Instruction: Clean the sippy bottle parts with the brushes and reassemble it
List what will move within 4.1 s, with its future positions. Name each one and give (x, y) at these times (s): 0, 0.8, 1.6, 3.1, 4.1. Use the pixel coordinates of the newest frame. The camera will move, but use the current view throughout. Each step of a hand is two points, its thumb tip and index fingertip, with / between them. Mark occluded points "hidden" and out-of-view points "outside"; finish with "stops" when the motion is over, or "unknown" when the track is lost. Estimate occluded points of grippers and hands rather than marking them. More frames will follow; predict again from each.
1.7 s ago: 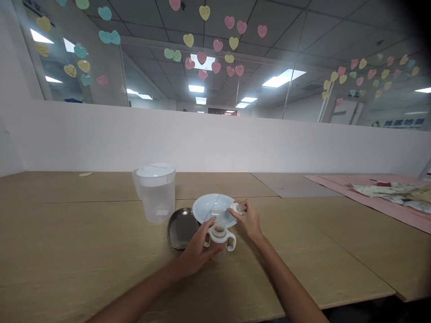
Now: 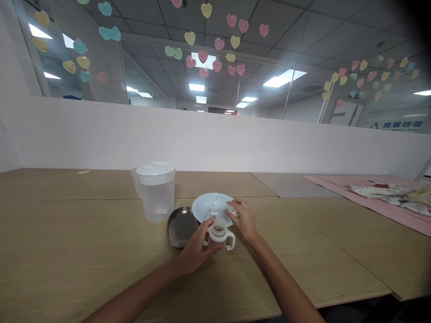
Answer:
clear plastic pitcher with white lid: (156, 191) (156, 191) (174, 188) (157, 190) (159, 191)
left hand: (220, 245)/(216, 219) (183, 205)/(161, 189) (175, 205)/(165, 188) (166, 200)/(138, 191) (215, 200)/(220, 198)
right hand: (229, 211)/(228, 203) (229, 211)/(228, 207) (231, 210)/(228, 210) (247, 219)/(245, 216) (250, 201)/(245, 210)

